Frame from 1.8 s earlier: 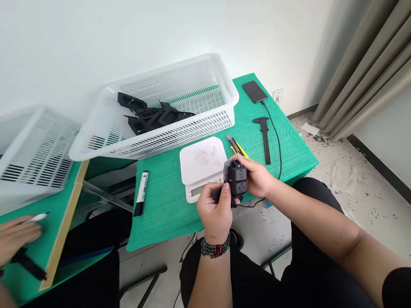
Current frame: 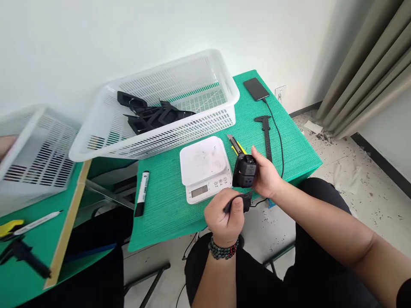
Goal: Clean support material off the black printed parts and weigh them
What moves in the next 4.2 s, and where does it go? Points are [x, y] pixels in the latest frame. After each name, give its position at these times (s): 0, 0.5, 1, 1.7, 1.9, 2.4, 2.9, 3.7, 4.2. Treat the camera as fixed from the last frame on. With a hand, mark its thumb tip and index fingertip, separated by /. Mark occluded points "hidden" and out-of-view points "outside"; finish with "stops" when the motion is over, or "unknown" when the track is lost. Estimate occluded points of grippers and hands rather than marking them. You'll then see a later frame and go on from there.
black boxy printed part: [245, 171] [247, 171] [248, 171] [247, 171] [246, 171] [242, 172] [239, 174] [228, 190] hidden
black flexible sandpaper scrap: [240, 202] [240, 203] [231, 209] [240, 194] [243, 192] [237, 189] [234, 190] [217, 191] [209, 204]
left hand: [239, 197]/[244, 200] [237, 187]/[241, 195] [213, 182]/[220, 195] [235, 181]/[233, 186] [243, 180]/[240, 184] [241, 179]/[235, 183] [239, 180]/[234, 183] [217, 187]/[217, 178] [177, 190]/[200, 182]
right hand: [250, 142]/[243, 159] [249, 149]/[247, 159] [251, 148]/[249, 159] [250, 150]/[249, 160] [248, 152]/[249, 161] [242, 158]/[244, 162] [237, 160]/[239, 167] [221, 191]/[228, 195] [197, 237]/[210, 206]

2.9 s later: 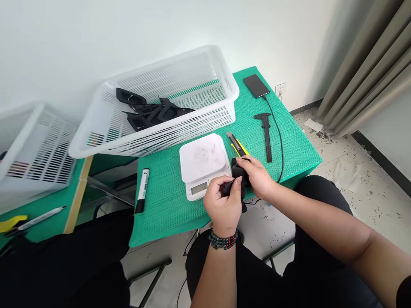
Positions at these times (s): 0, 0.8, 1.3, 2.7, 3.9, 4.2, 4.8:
black boxy printed part: [239, 171] [227, 187] hidden [224, 214] [219, 220] [235, 186] [223, 199]
black flexible sandpaper scrap: [234, 187] [216, 188] [208, 201] [212, 222] [209, 216] [243, 208] [220, 232]
left hand: [238, 177]/[233, 180] [216, 184]/[216, 175] [176, 187]/[199, 179] [176, 220]/[203, 167] [169, 193]/[214, 171] [219, 201]/[221, 170] [215, 177]/[234, 190]
right hand: [236, 157]/[239, 164] [221, 188]/[227, 192] [197, 233]/[210, 203] [207, 238]/[218, 222] [208, 240]/[218, 233] [235, 182]/[235, 200] [219, 210]/[230, 218]

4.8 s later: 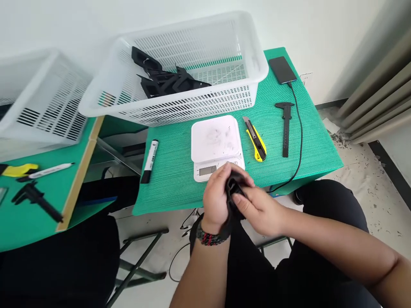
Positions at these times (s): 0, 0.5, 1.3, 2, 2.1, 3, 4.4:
black boxy printed part: [235, 188] [256, 163] [278, 151] [290, 156] [289, 154] [289, 151] [249, 165]
black flexible sandpaper scrap: [229, 222] hidden hidden hidden hidden hidden [233, 186]
left hand: [231, 163]/[248, 181] [260, 183]/[244, 158] [260, 183]/[261, 171] unknown
right hand: [230, 199]/[238, 209] [258, 147]/[249, 158] [289, 131]/[270, 147] [293, 144]/[281, 151] [297, 141]/[283, 148] [296, 135]/[281, 148] [254, 170]/[256, 143]

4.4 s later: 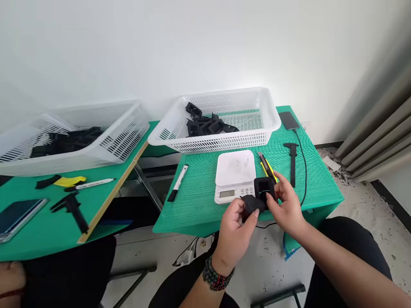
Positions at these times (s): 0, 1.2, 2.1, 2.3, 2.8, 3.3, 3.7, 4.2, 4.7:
black boxy printed part: [265, 189] [261, 220] [246, 215] [247, 215] [247, 216] [262, 219] [266, 231] [281, 237] [290, 222]
black flexible sandpaper scrap: [252, 205] [250, 233] [251, 244] [255, 241] [242, 227] [262, 247] [273, 267] [278, 284] [274, 251]
left hand: [258, 210]/[255, 208] [258, 228]/[247, 237] [253, 217]/[254, 212] [254, 219]/[255, 210] [246, 217]/[237, 203] [263, 220]/[260, 216] [271, 230]/[270, 227] [293, 265]/[285, 233] [279, 246]/[272, 243]
right hand: [268, 194]/[271, 172] [267, 223]/[261, 206] [254, 233]/[251, 204] [257, 226]/[251, 207] [258, 227]/[248, 214] [271, 215]/[266, 207] [271, 246]/[255, 221] [281, 216]/[273, 224] [298, 188]/[286, 205]

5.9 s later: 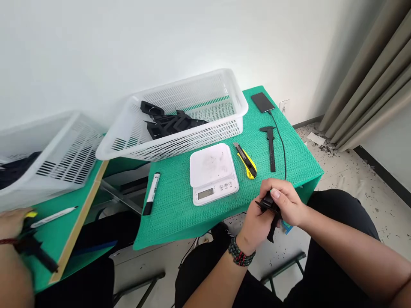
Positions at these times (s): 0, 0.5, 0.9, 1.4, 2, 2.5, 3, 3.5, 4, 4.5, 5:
black boxy printed part: [268, 203] [265, 213] [263, 210] [256, 201] [254, 201] [261, 200] [261, 199] [261, 204] [268, 189] [265, 202] [262, 217]
black flexible sandpaper scrap: [273, 228] [271, 231] hidden hidden hidden [257, 237] [258, 211] [248, 200] [262, 208] [281, 219] [212, 193]
left hand: [282, 201]/[278, 215] [281, 209]/[278, 204] [276, 207]/[277, 203] [258, 200]/[249, 184] [247, 200]/[243, 183] [260, 197]/[258, 186] [259, 202]/[264, 186] [248, 194]/[250, 183] unknown
right hand: [271, 191]/[263, 202] [257, 197]/[272, 209] [255, 195]/[269, 206] [251, 186]/[262, 197] [245, 188]/[253, 198] [272, 188]/[250, 197] [261, 180]/[266, 199] [249, 180]/[264, 198] [262, 160]/[261, 181] [237, 197]/[235, 207] [250, 185]/[255, 206]

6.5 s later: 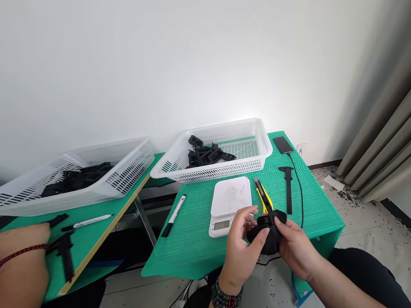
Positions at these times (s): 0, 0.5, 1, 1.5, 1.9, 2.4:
black boxy printed part: [271, 233] [274, 233] [280, 253] [270, 235] [270, 236] [269, 241]
black flexible sandpaper scrap: [259, 236] [271, 237] [275, 244] [266, 230] [265, 233] [265, 236]
left hand: [264, 226]/[258, 211] [266, 221]/[266, 232] [269, 223]/[265, 242] [259, 219]/[263, 219] [259, 220]/[264, 222] [258, 222]/[264, 225]
right hand: [276, 215]/[267, 215] [278, 215]/[277, 219] [273, 223]/[272, 228] [273, 227]/[269, 216] [274, 232]/[266, 215] [274, 226]/[269, 226]

